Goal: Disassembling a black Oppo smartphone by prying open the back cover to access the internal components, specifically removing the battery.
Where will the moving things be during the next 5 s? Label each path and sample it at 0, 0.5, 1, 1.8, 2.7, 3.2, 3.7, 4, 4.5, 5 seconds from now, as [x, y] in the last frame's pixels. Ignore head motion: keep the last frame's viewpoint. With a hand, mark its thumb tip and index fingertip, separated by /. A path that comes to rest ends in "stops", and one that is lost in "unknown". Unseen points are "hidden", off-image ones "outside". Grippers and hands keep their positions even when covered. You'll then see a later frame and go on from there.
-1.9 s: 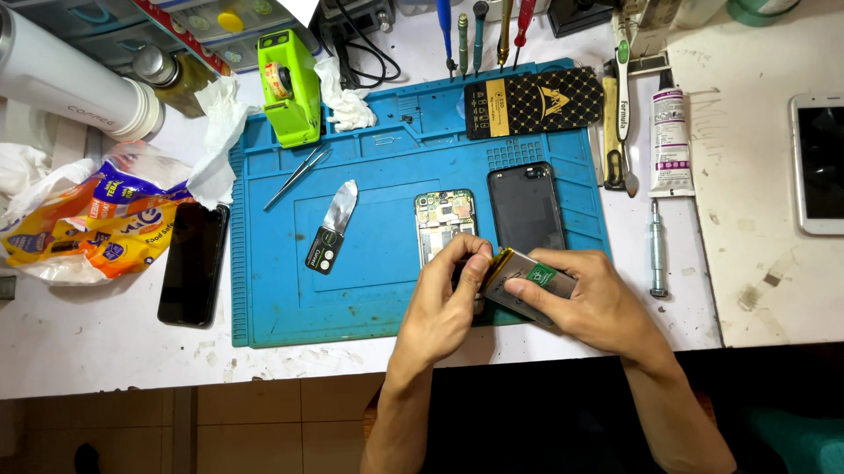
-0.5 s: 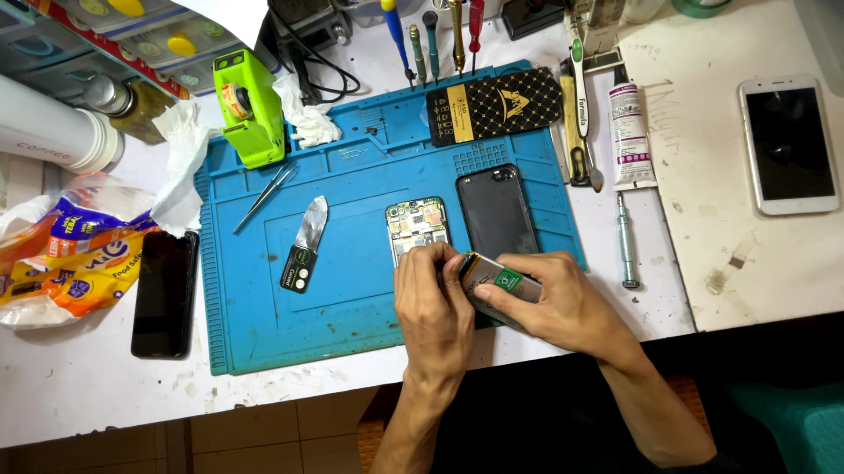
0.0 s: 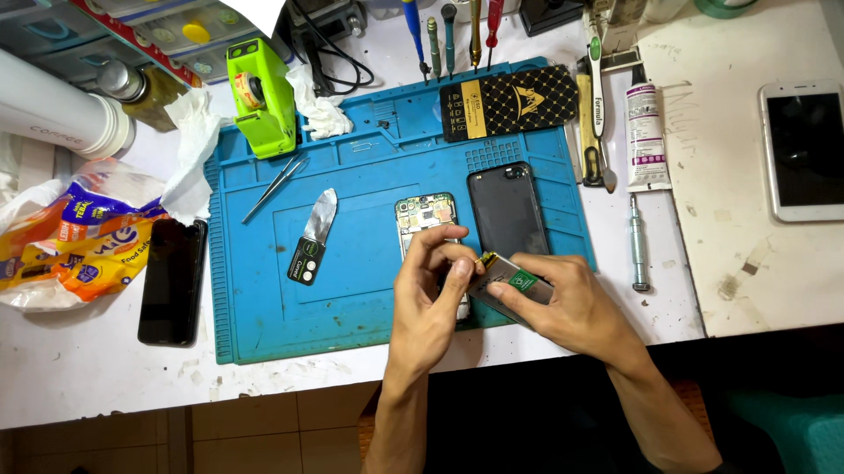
silver phone battery: [514, 288] [507, 290] [507, 292] [503, 296] [516, 319] [537, 317] [602, 255] [521, 295] [537, 280] [528, 305]
strip of yellow tape: hidden [468, 264] [470, 266] [469, 275] [477, 317] [456, 306] [312, 325] hidden hidden hidden
left hand: [468, 258]/[466, 236] [458, 262]/[449, 233] [455, 262]/[441, 243] [449, 272]/[435, 251] [468, 299]/[475, 319] [431, 284]/[445, 299] [321, 323]/[337, 331] [338, 352]/[353, 376] unknown
right hand: [492, 283]/[513, 298] [490, 287]/[506, 299] [492, 289]/[501, 300] [489, 300]/[487, 307] [523, 312]/[493, 318] [525, 318]/[520, 315] [579, 265]/[588, 242] [528, 290]/[532, 278] [535, 273]/[534, 256] [521, 297]/[518, 282]

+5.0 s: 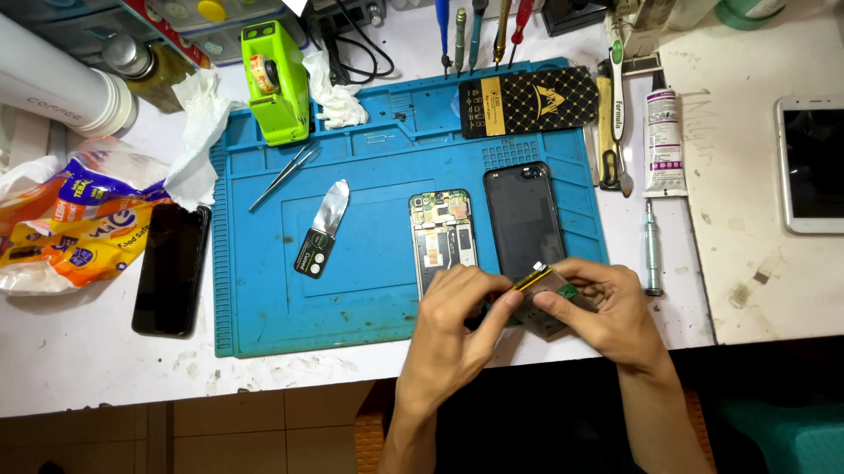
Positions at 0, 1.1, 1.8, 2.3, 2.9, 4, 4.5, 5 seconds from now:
silver phone battery: [549, 303] [535, 305] [541, 303] [542, 301] [545, 302] [545, 301] [551, 302] [555, 321]
left hand: [517, 293]/[508, 290] [507, 296]/[513, 302] [512, 303]/[513, 298] [509, 301]/[507, 298] [512, 296]/[515, 308] [503, 286]/[510, 306] [511, 305]/[512, 294] [513, 306]/[518, 302]
right hand: [538, 295]/[535, 280] [529, 314]/[525, 300] [545, 304]/[552, 286] [545, 302]/[549, 287] [549, 300]/[549, 286] [551, 291]/[552, 270] [554, 286]/[557, 265] [541, 292]/[530, 276]

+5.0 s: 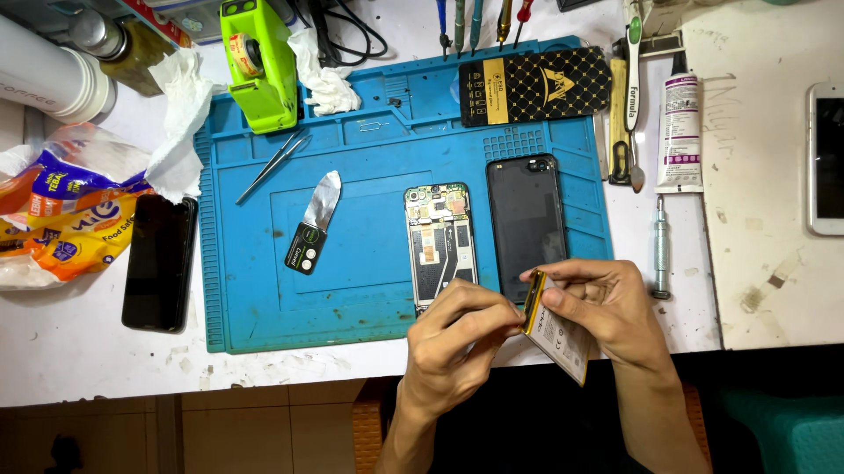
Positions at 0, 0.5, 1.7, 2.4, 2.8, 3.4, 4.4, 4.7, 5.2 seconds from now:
silver phone battery: [557, 329] [537, 330] [540, 315] [531, 325] [530, 320] [537, 324] [534, 342] [540, 355] [525, 342]
left hand: [512, 317]/[518, 314] [504, 311]/[499, 303] [507, 284]/[516, 272] [513, 288]/[519, 257] [513, 283]/[516, 273] [516, 282]/[520, 267] [505, 289]/[511, 295] [504, 300]/[510, 316] [489, 286]/[494, 299]
right hand: [543, 295]/[532, 277] [545, 330]/[504, 293] [539, 299]/[533, 270] [535, 304]/[527, 281] [531, 301]/[524, 279] [531, 301]/[528, 275] [535, 311]/[521, 294] [534, 325]/[517, 316] [522, 312]/[511, 304]

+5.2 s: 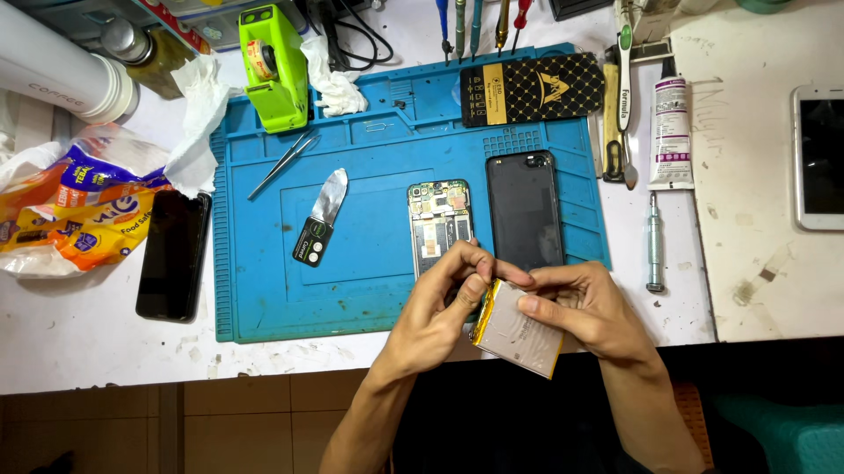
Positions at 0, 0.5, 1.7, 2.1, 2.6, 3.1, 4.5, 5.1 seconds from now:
silver phone battery: [520, 329] [517, 306] [507, 298] [491, 296] [510, 295] [498, 296] [518, 312] [519, 319]
left hand: [485, 272]/[490, 286] [507, 275]/[486, 255] [486, 257]/[486, 258] [460, 257]/[464, 261] [494, 272]/[480, 254] [462, 250]/[468, 253] [476, 287]/[479, 291] [496, 311]/[497, 322]
right hand: [518, 303]/[508, 296] [520, 288]/[517, 261] [513, 286]/[518, 261] [498, 289]/[500, 264] [512, 285]/[518, 260] [490, 285]/[506, 259] [511, 302]/[507, 270] [521, 311]/[515, 289]

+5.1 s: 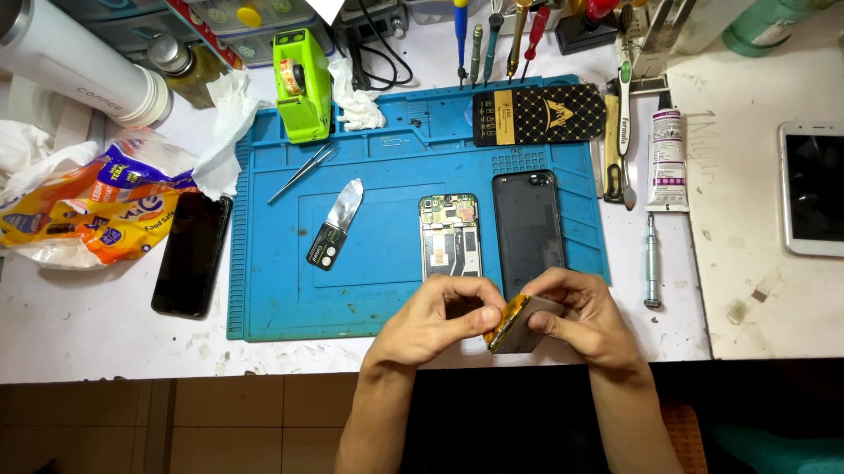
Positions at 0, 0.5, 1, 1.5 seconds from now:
silver phone battery: [524, 324] [502, 280] [508, 282] [508, 288]
left hand: [503, 313]/[504, 324] [494, 278]/[494, 292] [493, 268]/[495, 284] [482, 269]/[483, 286]
right hand: [526, 318]/[520, 297] [487, 325]/[515, 265] [518, 304]/[508, 269] [525, 305]/[515, 278]

